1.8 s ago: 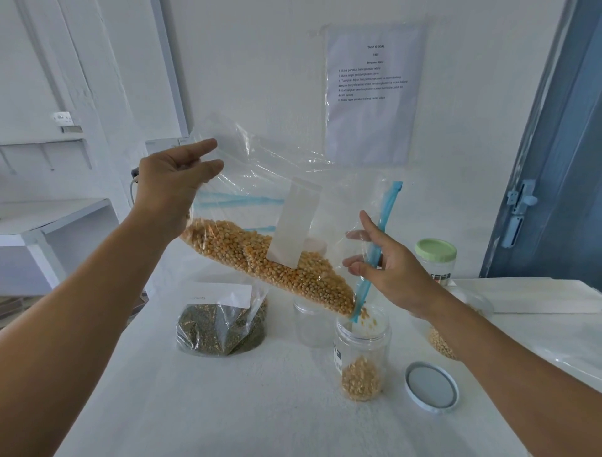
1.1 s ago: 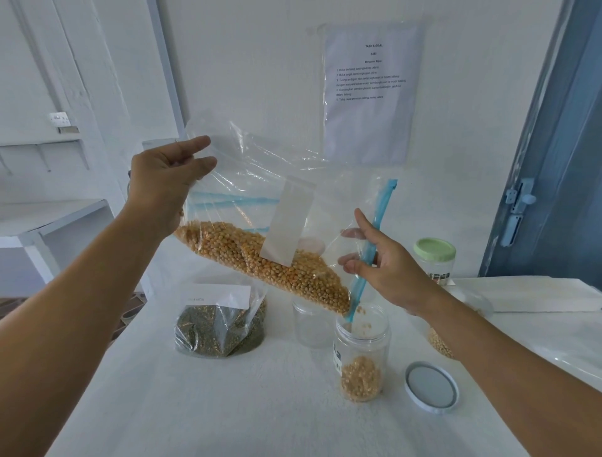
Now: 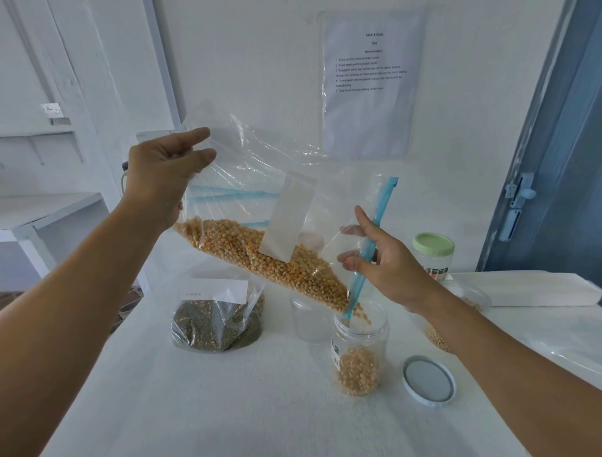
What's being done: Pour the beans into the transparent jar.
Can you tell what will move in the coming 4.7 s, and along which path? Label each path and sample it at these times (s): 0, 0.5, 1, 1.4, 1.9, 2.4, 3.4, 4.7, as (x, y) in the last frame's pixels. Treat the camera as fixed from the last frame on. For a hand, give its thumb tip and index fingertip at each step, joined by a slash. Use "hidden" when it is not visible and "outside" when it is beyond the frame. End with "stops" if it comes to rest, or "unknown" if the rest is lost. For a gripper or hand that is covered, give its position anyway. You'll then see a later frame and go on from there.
left hand: (213, 155)/(204, 132) (220, 154)/(210, 133) (226, 152)/(217, 132) (224, 148)/(216, 128) (222, 143)/(212, 121) stops

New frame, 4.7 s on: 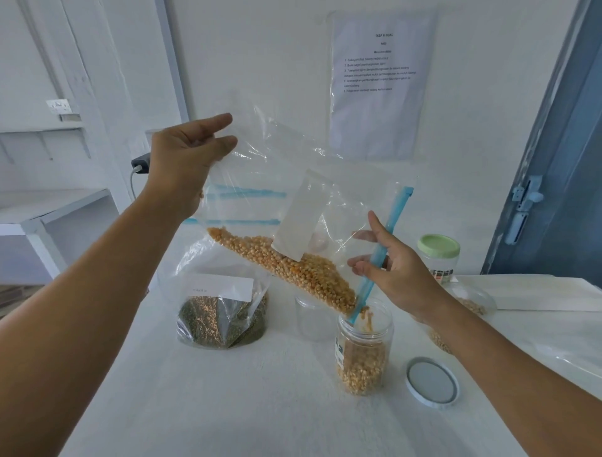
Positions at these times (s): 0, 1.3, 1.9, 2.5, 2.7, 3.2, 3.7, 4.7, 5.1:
clear zip bag with blue seal (yellow beans bag): (295, 215) (297, 212) (297, 214) (297, 210) (300, 209) (303, 208) (306, 206) stops
left hand: (234, 142)/(226, 120) (236, 139)/(226, 117) (234, 141)/(224, 117) (234, 133)/(225, 111) (238, 133)/(229, 110) (242, 131)/(233, 107) (245, 130)/(236, 108) (246, 127)/(237, 103) (251, 122)/(244, 97)
right hand: (358, 264)/(369, 214) (361, 266)/(371, 216) (361, 267)/(370, 215) (360, 263)/(371, 212) (362, 262)/(372, 212) (364, 258)/(377, 209) (371, 259)/(380, 210) (366, 260)/(377, 212) (360, 263)/(378, 213)

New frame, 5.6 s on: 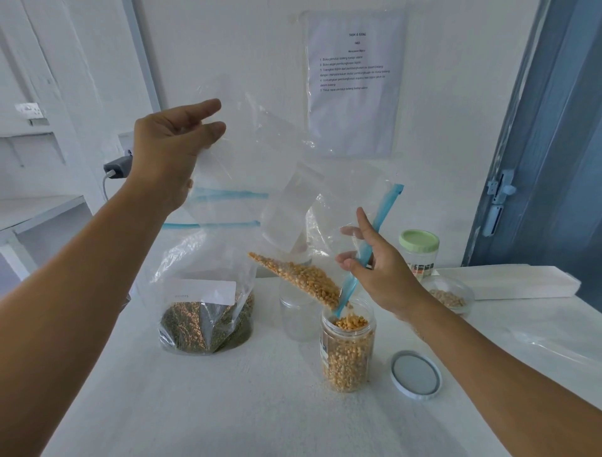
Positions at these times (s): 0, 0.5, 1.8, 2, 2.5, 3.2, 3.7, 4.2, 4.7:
clear zip bag with blue seal (yellow beans bag): (287, 204) (287, 205) (293, 208) (294, 204) (296, 203) (300, 210) (299, 208) (300, 210) (297, 215)
left hand: (223, 128)/(214, 105) (225, 128)/(217, 104) (234, 125)/(225, 101) (237, 121)/(228, 96) (242, 117)/(231, 90) (247, 124)/(236, 100) (246, 121)/(236, 95) (248, 123)/(241, 102) (226, 151)/(248, 124)
right hand: (346, 260)/(358, 209) (343, 263)/(356, 211) (345, 270)/(361, 216) (344, 269)/(364, 212) (346, 272)/(366, 213) (342, 286)/(365, 222) (348, 275)/(368, 216) (348, 275)/(370, 216) (345, 282)/(369, 222)

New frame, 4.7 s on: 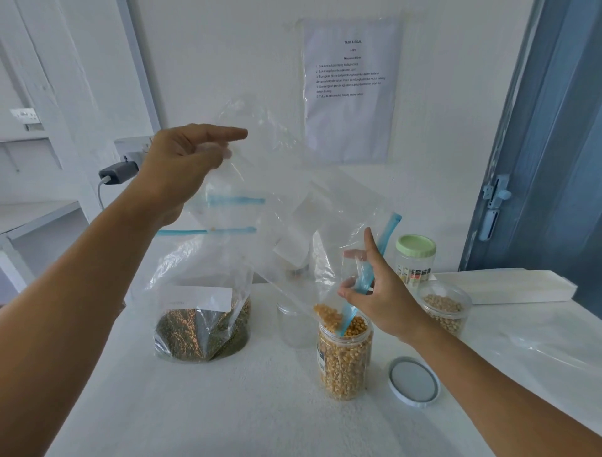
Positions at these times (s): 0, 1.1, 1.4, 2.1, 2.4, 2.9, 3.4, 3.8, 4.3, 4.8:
clear zip bag with blue seal (yellow beans bag): (293, 221) (295, 225) (293, 223) (296, 218) (295, 224) (302, 230) (314, 241) (316, 250) stops
left hand: (222, 157)/(243, 131) (221, 197)/(219, 198) (216, 208)/(215, 199) (194, 173)/(183, 160) (219, 216)/(208, 198) (324, 293)/(330, 284) (325, 282)/(328, 277) (327, 284)/(331, 274) (325, 289)/(326, 269) (328, 284)/(331, 264)
right hand: (342, 288)/(365, 228) (344, 287)/(368, 230) (346, 287)/(368, 230) (347, 291)/(373, 234) (347, 291)/(373, 234) (346, 286)/(374, 230) (346, 291)/(361, 233) (344, 296)/(364, 235) (346, 291)/(348, 245) (349, 291)/(341, 260)

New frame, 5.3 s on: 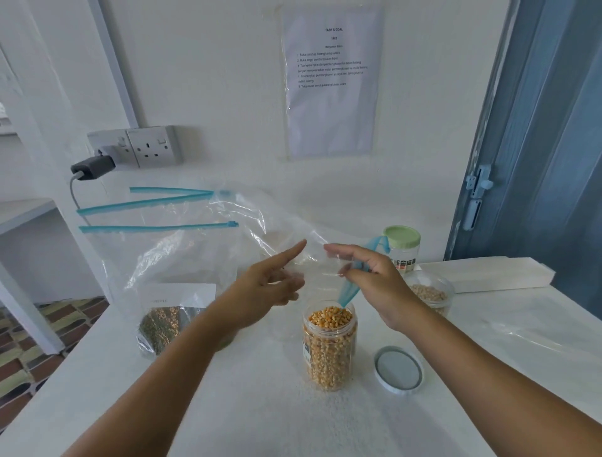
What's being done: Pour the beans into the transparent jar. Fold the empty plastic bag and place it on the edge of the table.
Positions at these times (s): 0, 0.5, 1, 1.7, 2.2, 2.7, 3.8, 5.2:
clear zip bag with blue seal (yellow beans bag): (299, 247) (296, 230) (291, 274) (295, 240) (390, 269) (541, 306) (547, 369) (532, 367)
long white cardboard box: (486, 274) (486, 274) (486, 274) (486, 274) (486, 274) (486, 274) (486, 274) (528, 268)
left hand: (301, 278)/(306, 238) (276, 192)/(284, 197) (323, 179)/(323, 200) (258, 169)/(263, 156) (337, 197)/(341, 179) (495, 227)/(481, 217) (502, 298)/(486, 285) (466, 281)/(471, 267)
right hand: (347, 271)/(326, 246) (369, 235)/(336, 235) (399, 215)/(386, 222) (339, 220)/(332, 201) (441, 212)/(432, 202) (580, 244)/(572, 234) (575, 311)/(560, 295) (547, 302)/(529, 293)

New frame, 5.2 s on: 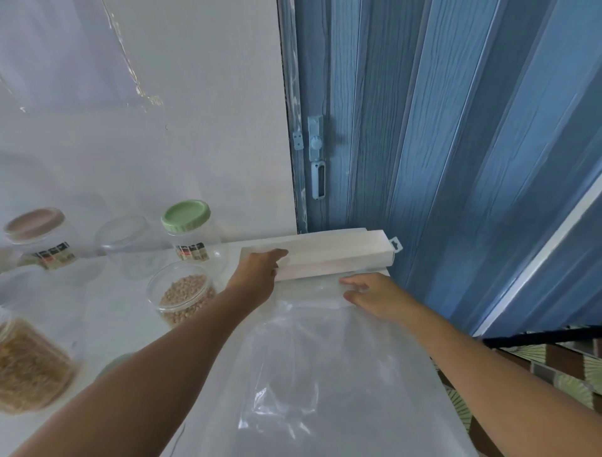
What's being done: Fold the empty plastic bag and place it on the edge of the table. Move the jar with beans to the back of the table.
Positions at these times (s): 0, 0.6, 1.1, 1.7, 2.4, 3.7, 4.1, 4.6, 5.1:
clear zip bag with blue seal (yellow beans bag): (320, 363) (317, 382) (315, 380) (316, 380) (309, 356) stops
round grey-white jar lid: (115, 366) (115, 366) (115, 366) (115, 366) (115, 366) outside outside outside outside
left hand: (268, 266)/(285, 248) (307, 380)/(301, 318) (309, 423)/(298, 340) (310, 424)/(298, 339) (289, 389)/(276, 329) outside outside outside outside
right hand: (345, 292)/(338, 279) (317, 369)/(327, 319) (320, 396)/(329, 331) (321, 396)/(331, 331) (316, 365)/(322, 304) outside outside outside outside

